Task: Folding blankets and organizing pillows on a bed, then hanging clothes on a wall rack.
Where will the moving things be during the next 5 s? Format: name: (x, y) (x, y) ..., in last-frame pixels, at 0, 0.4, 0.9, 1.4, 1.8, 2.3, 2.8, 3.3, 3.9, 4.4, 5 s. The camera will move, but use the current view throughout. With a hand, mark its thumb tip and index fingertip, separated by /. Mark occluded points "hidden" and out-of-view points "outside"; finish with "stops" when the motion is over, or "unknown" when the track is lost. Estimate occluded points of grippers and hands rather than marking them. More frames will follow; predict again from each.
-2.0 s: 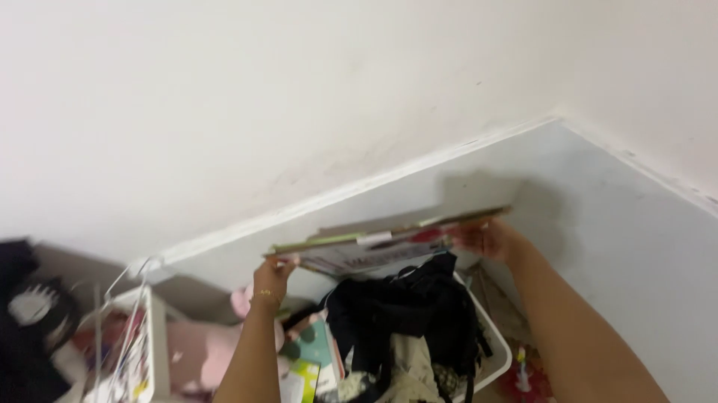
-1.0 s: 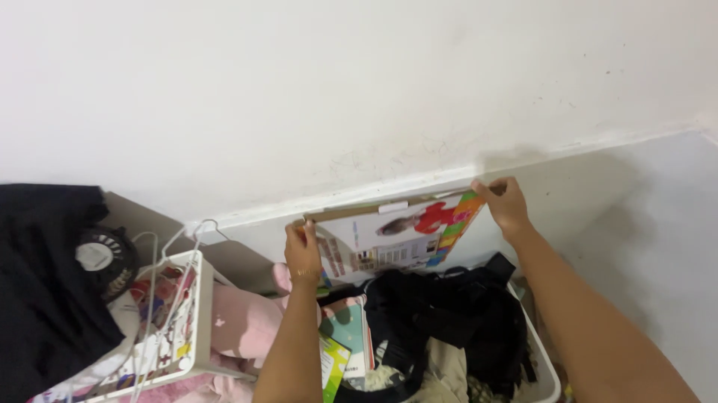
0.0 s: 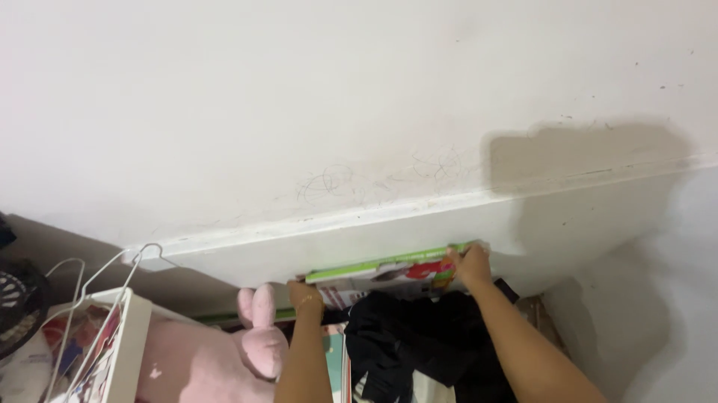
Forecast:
flat colorful cardboard box: (384, 280) (381, 284) (323, 286) stops
red bird push toy with pink stick: outside outside outside outside outside outside outside outside outside (498, 376) (546, 343)
left hand: (310, 280)/(299, 281) (317, 283)/(313, 292) (415, 289)/(412, 293) (520, 329)/(502, 331) (539, 370)/(528, 370) outside outside outside/(565, 388) (484, 353)/(491, 362) (491, 351)/(487, 347) (545, 321)/(544, 314)
right hand: (446, 251)/(461, 256) (445, 257)/(461, 250) (608, 287)/(584, 288) outside/(643, 400) outside outside outside outside outside (512, 375)/(518, 361) (553, 310)/(558, 309)

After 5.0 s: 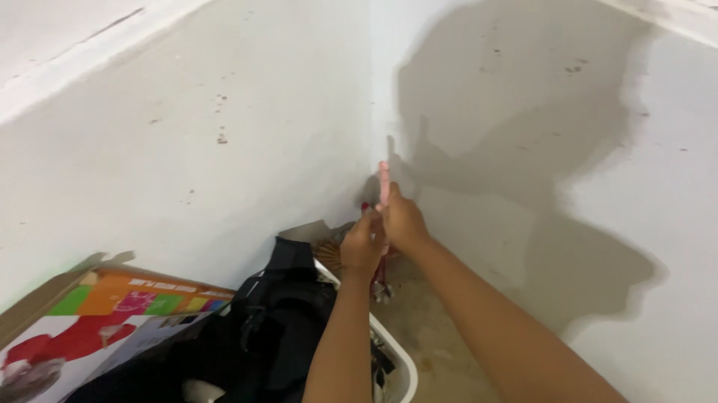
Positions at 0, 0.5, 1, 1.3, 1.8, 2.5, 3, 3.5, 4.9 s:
red bird push toy with pink stick: (376, 260) (402, 241) (388, 247) (368, 290) (368, 290) (368, 290) (368, 290) hidden hidden
left hand: (380, 222)/(376, 214) (395, 188)/(388, 172) (375, 193)/(358, 181) (303, 189)/(309, 194) (152, 317)/(185, 306) outside unknown
right hand: (380, 204)/(386, 198) (391, 181)/(393, 167) (387, 188)/(388, 187) (391, 163)/(382, 178) (381, 206)/(358, 225) (100, 384)/(133, 380) unknown

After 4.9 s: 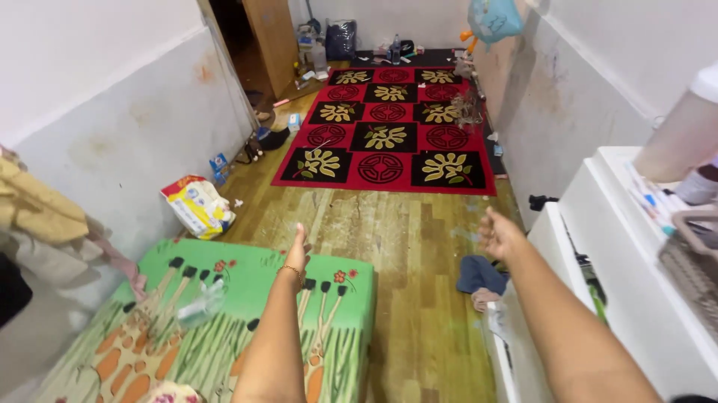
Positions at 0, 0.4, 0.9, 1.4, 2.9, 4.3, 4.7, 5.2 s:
bundle of white patterned and red clothes: hidden hidden hidden hidden (551, 200) (551, 200) (551, 200) (553, 215)
left hand: (300, 224)/(304, 234) (308, 150)/(308, 163) (351, 113)/(351, 125) (358, 94)/(357, 107) (456, 51)/(456, 69) (528, 189)/(528, 199) (527, 208)/(534, 218) (528, 208)/(532, 220)
right hand: (488, 208)/(480, 220) (473, 145)/(466, 157) (474, 131)/(467, 141) (469, 109)/(461, 120) (502, 105)/(492, 122) (534, 200)/(531, 220) (535, 223)/(534, 235) (529, 249)/(526, 253)

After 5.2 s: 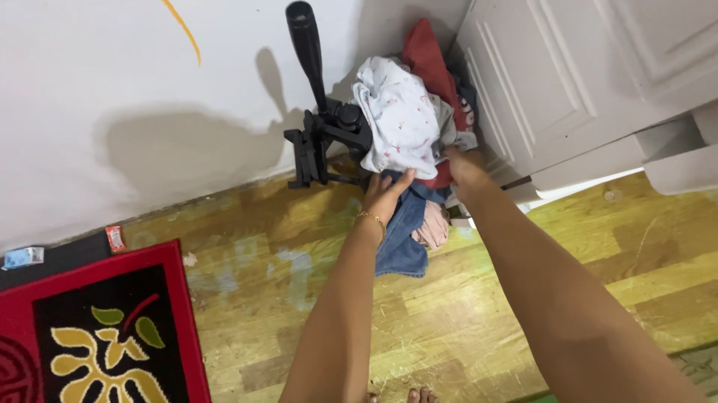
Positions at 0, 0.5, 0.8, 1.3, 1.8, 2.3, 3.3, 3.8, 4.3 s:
blue denim jeans: (405, 229) (405, 229) (405, 229) (397, 161) (416, 182) (455, 254) outside outside outside
bundle of white patterned and red clothes: (401, 118) (383, 193) (415, 245) (394, 223) (368, 216) (377, 270) hidden hidden hidden
red printed shirt: (432, 73) (428, 201) (442, 285) (434, 241) (413, 238) outside outside outside hidden
left hand: (412, 172)/(381, 165) (408, 219)/(378, 196) (426, 258)/(414, 240) (397, 249)/(386, 225) (377, 237)/(356, 216) (384, 263)/(388, 252) outside/(66, 302) unknown
right hand: (446, 147)/(445, 151) (420, 256)/(412, 244) (439, 222)/(417, 229) (428, 217)/(440, 208) (443, 185)/(421, 185) (435, 238)/(425, 227) outside/(632, 379) outside/(572, 402) unknown

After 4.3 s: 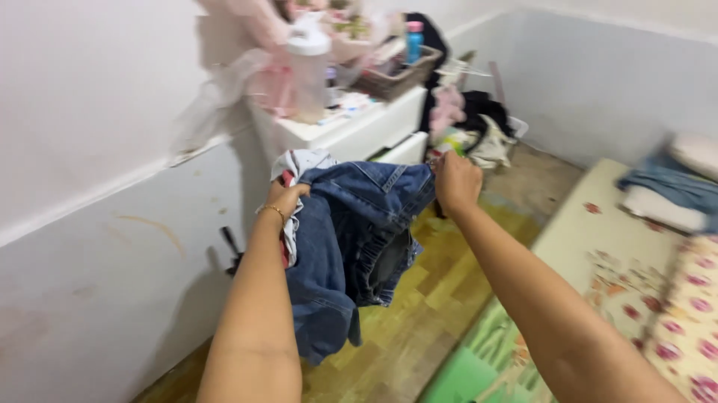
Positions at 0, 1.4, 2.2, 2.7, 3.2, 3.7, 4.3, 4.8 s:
blue denim jeans: (348, 246) outside hidden hidden hidden hidden hidden hidden
bundle of white patterned and red clothes: (294, 185) outside hidden hidden hidden hidden hidden hidden
red printed shirt: (285, 241) outside outside hidden hidden hidden hidden hidden
left hand: (306, 191)/(299, 178) outside unknown

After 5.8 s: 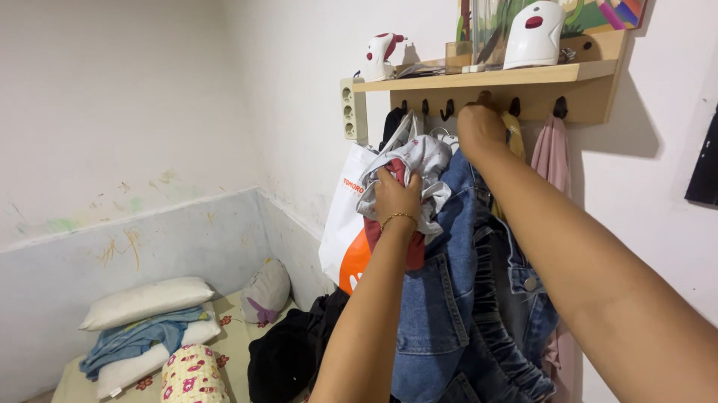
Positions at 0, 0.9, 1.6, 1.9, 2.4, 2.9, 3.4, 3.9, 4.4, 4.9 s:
blue denim jeans: (466, 291) outside stops
bundle of white patterned and red clothes: (404, 190) (350, 203) (424, 233) (410, 231) (402, 227) (349, 254) (438, 294) (446, 266) (466, 231) (468, 219)
red printed shirt: (404, 246) (393, 213) (467, 260) (457, 265) (439, 278) (534, 314) (526, 312) (531, 302) (585, 255) (563, 254)
left hand: (417, 173)/(389, 173) (318, 190)/(333, 189) (412, 210)/(418, 218) (405, 218)/(415, 223) (364, 197)/(375, 197) (371, 194)/(355, 198) (507, 240)/(511, 202) (494, 180)/(494, 183) (523, 153)/(517, 146) (510, 117)/(498, 123)
right hand: (472, 121)/(472, 119) (410, 201)/(413, 183) (504, 191)/(497, 181) (486, 191)/(509, 179) (458, 213)/(457, 219) (527, 187)/(520, 196) (525, 190)/(519, 195) (526, 194)/(522, 198) (549, 131)/(553, 127) (550, 126)/(541, 120)

